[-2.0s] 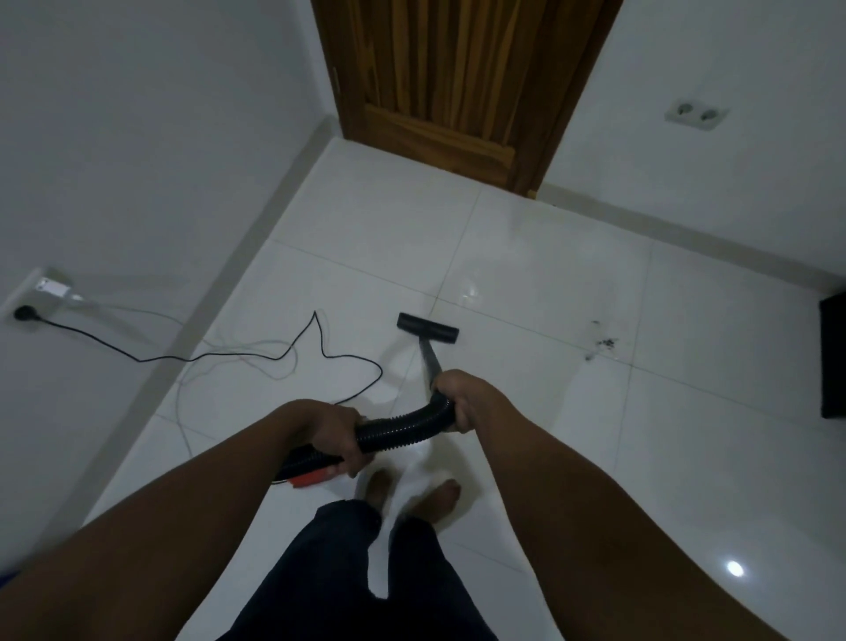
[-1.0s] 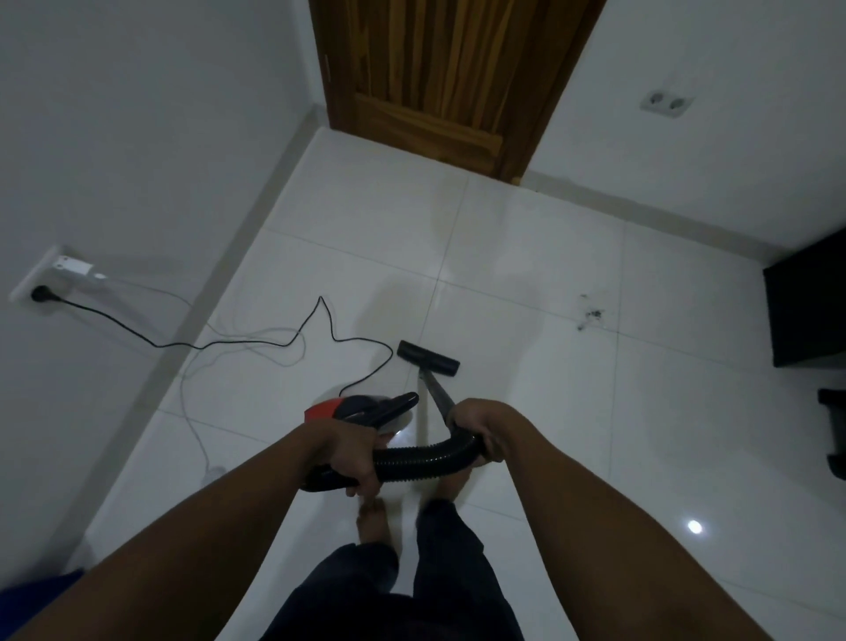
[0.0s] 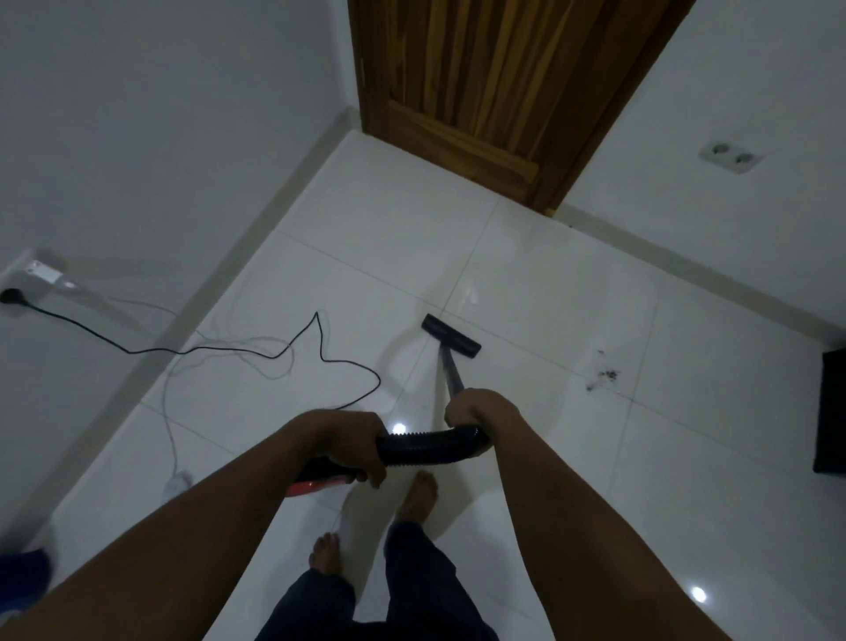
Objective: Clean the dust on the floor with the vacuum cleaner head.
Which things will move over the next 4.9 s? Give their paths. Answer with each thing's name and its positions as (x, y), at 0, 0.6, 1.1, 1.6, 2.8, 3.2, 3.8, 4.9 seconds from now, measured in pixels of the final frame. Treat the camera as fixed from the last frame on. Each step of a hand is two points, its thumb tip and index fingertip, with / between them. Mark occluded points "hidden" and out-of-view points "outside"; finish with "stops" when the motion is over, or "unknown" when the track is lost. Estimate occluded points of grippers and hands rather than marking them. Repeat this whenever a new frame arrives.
black vacuum hose and wand with floor head: (452, 373) (452, 360) (441, 343) (412, 267) (410, 162) (439, 126) (463, 126) (345, 59)
left hand: (377, 481)/(381, 469) (408, 451)/(410, 438) (397, 436)/(397, 427) (364, 344)/(361, 335) (345, 239)/(341, 230) (404, 199)/(393, 191) (403, 188)/(398, 181) (337, 118)/(335, 125)
right hand: (457, 420)/(465, 427) (482, 400)/(487, 406) (467, 381)/(473, 381) (430, 300)/(442, 308) (403, 204)/(406, 212) (432, 168)/(438, 183) (438, 169)/(441, 187) (357, 99)/(363, 113)

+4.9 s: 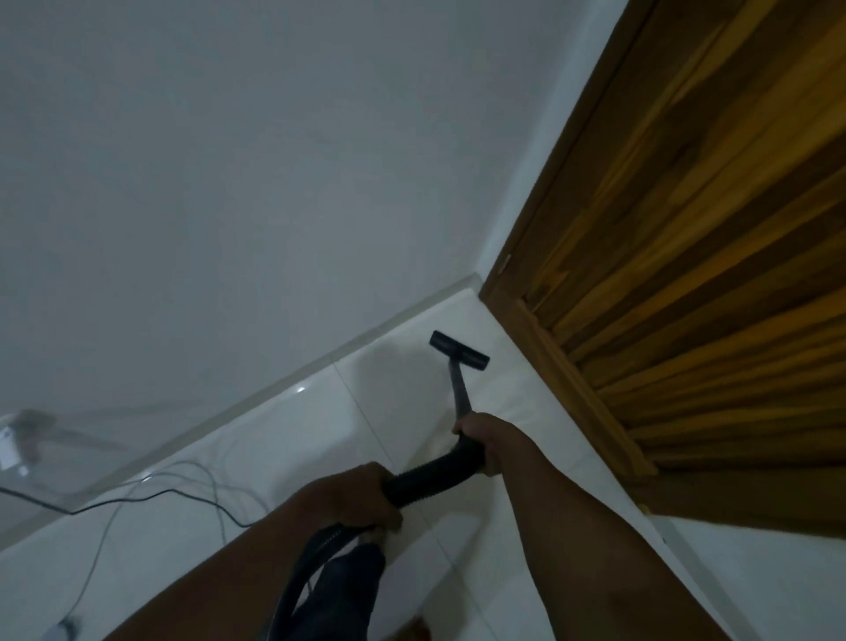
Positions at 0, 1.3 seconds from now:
black vacuum hose and wand with floor head: (460, 393) (489, 349)
left hand: (393, 529)/(388, 526) (358, 372)/(354, 363)
right hand: (452, 436)/(452, 450) (437, 347)/(437, 360)

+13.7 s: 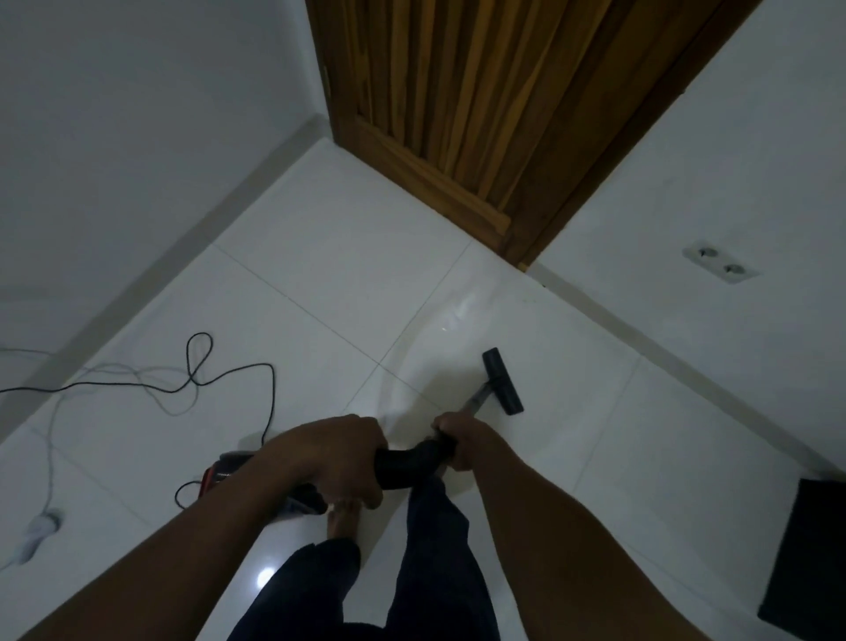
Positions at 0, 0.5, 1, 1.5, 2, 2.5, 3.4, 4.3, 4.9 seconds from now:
black vacuum hose and wand with floor head: hidden (515, 334) (538, 300) (549, 253) (552, 247) (567, 253) (521, 292) (273, 425) (234, 524)

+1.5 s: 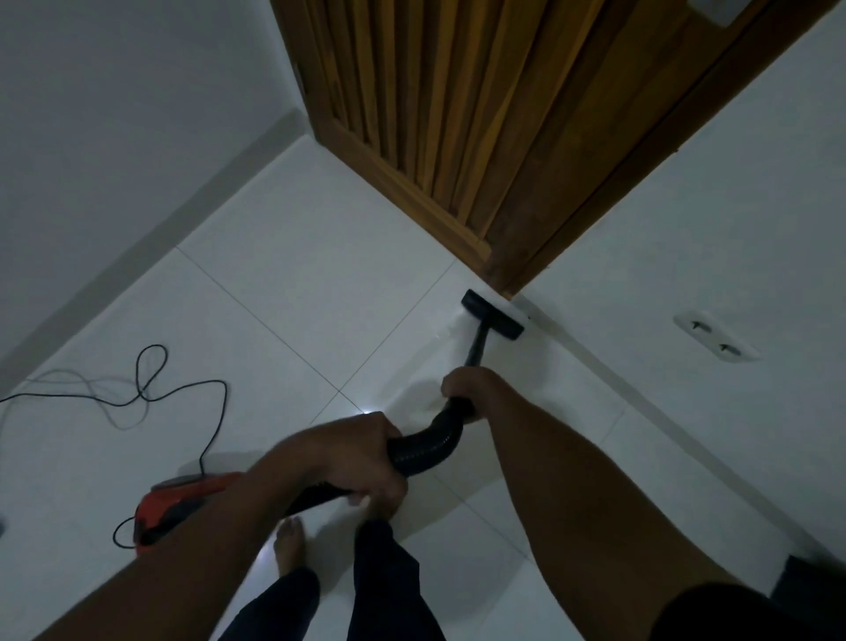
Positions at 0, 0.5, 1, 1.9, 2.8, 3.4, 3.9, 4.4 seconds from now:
black vacuum hose and wand with floor head: (476, 352) (485, 338) (502, 348) (434, 399) (66, 589) outside outside outside
left hand: (395, 501)/(396, 489) (394, 470)/(392, 463) (402, 467)/(398, 460) (273, 536)/(272, 529) outside outside outside outside
right hand: (446, 389)/(447, 396) (447, 381)/(451, 399) (459, 390)/(463, 404) (383, 438)/(387, 451) (96, 583)/(92, 601) outside outside outside

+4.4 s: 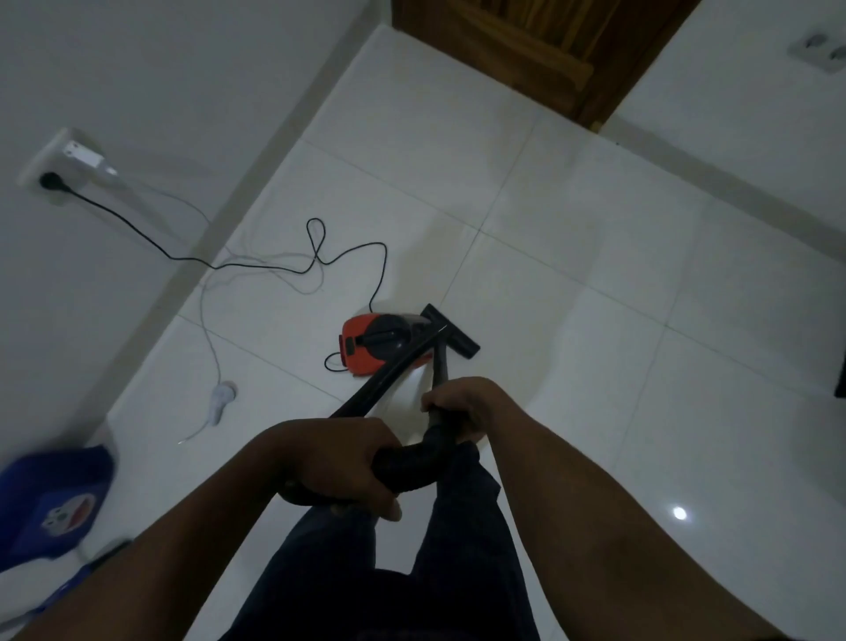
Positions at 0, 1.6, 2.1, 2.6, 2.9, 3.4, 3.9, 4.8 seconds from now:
black vacuum hose and wand with floor head: (440, 363) (564, 420) (705, 459) (741, 470) (775, 468) (800, 399) (821, 313) outside
right hand: (426, 409)/(435, 420) (527, 439)/(524, 437) (625, 453)/(618, 457) (651, 463)/(638, 482) (678, 456)/(661, 474) (703, 393)/(707, 404) (728, 330)/(725, 334) (790, 331)/(783, 334)

